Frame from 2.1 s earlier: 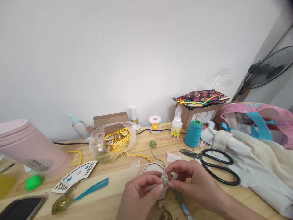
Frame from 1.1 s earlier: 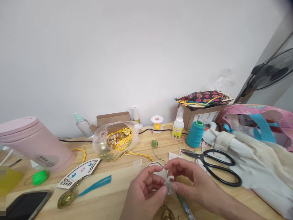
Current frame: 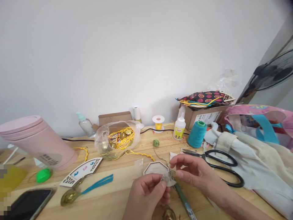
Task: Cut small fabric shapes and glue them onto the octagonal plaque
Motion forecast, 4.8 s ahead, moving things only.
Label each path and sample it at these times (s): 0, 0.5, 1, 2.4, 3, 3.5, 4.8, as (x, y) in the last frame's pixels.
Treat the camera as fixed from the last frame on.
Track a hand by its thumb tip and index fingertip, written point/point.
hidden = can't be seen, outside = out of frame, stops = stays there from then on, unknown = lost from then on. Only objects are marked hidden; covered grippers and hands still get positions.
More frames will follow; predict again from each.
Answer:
black scissors: (212, 163) (212, 163) (212, 163) (236, 175) (171, 175) (177, 176) (181, 178)
small pale grey fabric piece: (168, 181) (170, 181) (170, 180) (159, 177) (164, 183) (167, 184) (161, 159)
left hand: (171, 179)/(172, 184) (175, 185)/(176, 182) (171, 178)/(173, 182) (164, 175)/(163, 180) (172, 182)/(173, 188) (168, 180)/(171, 184) (165, 158)/(158, 158)
right hand: (174, 173)/(171, 167) (168, 182)/(173, 179) (168, 181)/(170, 179) (219, 180)/(211, 167) (167, 187)/(160, 163) (165, 182)/(164, 160) (172, 188)/(165, 182)

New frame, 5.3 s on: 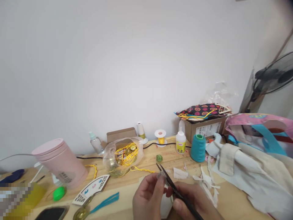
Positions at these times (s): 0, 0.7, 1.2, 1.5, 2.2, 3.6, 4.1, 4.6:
black scissors: (179, 194) (176, 194) (177, 194) (177, 194) (179, 197) (186, 200) (187, 200) (181, 196)
small pale grey fabric piece: (163, 177) (162, 178) (162, 177) (161, 177) (160, 181) (160, 185) (160, 184) (159, 180)
left hand: (165, 175)/(162, 177) (164, 176)/(162, 177) (163, 175)/(161, 178) (162, 176)/(160, 179) (160, 178)/(159, 182) (163, 183)/(157, 184) (164, 183)/(156, 184) (162, 179)/(157, 179)
right hand: (173, 200)/(166, 196) (171, 199)/(170, 203) (171, 202)/(171, 203) (171, 203)/(171, 205) (172, 210)/(176, 214) (178, 212)/(185, 215) (180, 215)/(184, 216) (178, 206)/(179, 211)

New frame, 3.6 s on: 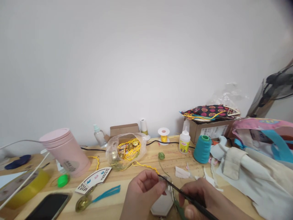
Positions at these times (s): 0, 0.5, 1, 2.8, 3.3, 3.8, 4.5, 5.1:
black scissors: (190, 199) (191, 200) (184, 195) hidden hidden (186, 195) (187, 196) (183, 191)
small pale grey fabric piece: (163, 182) (163, 181) (163, 177) (162, 175) (165, 176) (165, 179) (166, 179) (166, 176)
left hand: (167, 180)/(160, 181) (167, 181)/(159, 181) (166, 176)/(160, 176) (167, 174)/(159, 169) (168, 172)/(157, 166) (170, 176)/(159, 167) (170, 178)/(160, 167) (170, 174)/(163, 173)
right hand: (182, 211)/(188, 214) (184, 213)/(186, 215) (182, 204)/(181, 209) unknown

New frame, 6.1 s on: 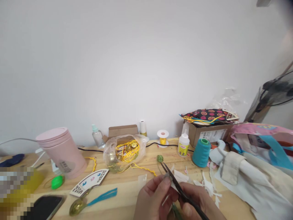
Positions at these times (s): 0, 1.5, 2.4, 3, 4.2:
small pale grey fabric piece: (168, 178) (167, 185) (166, 187) (170, 189) (168, 189)
left hand: (173, 176)/(172, 177) (169, 181)/(166, 180) (169, 185)/(168, 187) (170, 188)/(166, 188) (171, 183)/(168, 180)
right hand: (183, 209)/(173, 206) (177, 212)/(175, 209) (178, 209)/(187, 216) (178, 205)/(174, 194) (174, 218)/(176, 207)

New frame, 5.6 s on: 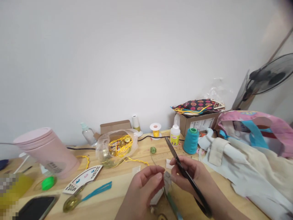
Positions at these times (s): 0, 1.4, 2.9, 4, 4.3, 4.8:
black scissors: (186, 175) (170, 184) (171, 184) (173, 186) (174, 186) (179, 186)
small pale grey fabric piece: (166, 177) (153, 169) (152, 168) (151, 170) (150, 170) (151, 174)
left hand: (164, 173)/(164, 171) (157, 168)/(159, 173) (156, 168)/(159, 173) (153, 168)/(154, 172) (152, 171)/(153, 176) (154, 175)/(154, 183)
right hand: (171, 177)/(169, 167) (165, 194)/(156, 184) (162, 196)/(160, 188) (163, 198)/(167, 199) (172, 203)/(167, 195) (167, 197)/(167, 190)

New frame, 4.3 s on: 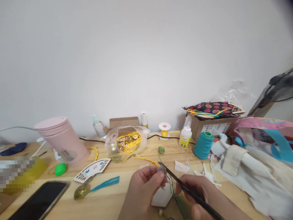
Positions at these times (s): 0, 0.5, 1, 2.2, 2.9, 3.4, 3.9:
black scissors: (190, 191) (194, 192) (195, 182) (191, 189) (190, 192) (189, 191) (191, 192)
small pale grey fabric piece: (162, 170) (162, 174) (176, 183) (161, 168) (164, 171) stops
left hand: (164, 171)/(165, 176) (166, 176)/(166, 184) (185, 187)/(181, 192) (168, 169)/(168, 176) (172, 170)/(172, 185) (170, 171)/(170, 187) (167, 172)/(167, 188)
right hand: (191, 211)/(178, 199) (182, 202)/(178, 193) (182, 186)/(176, 175) (184, 211)/(177, 195) (180, 204)/(175, 193) (182, 208)/(177, 196) (185, 210)/(181, 200)

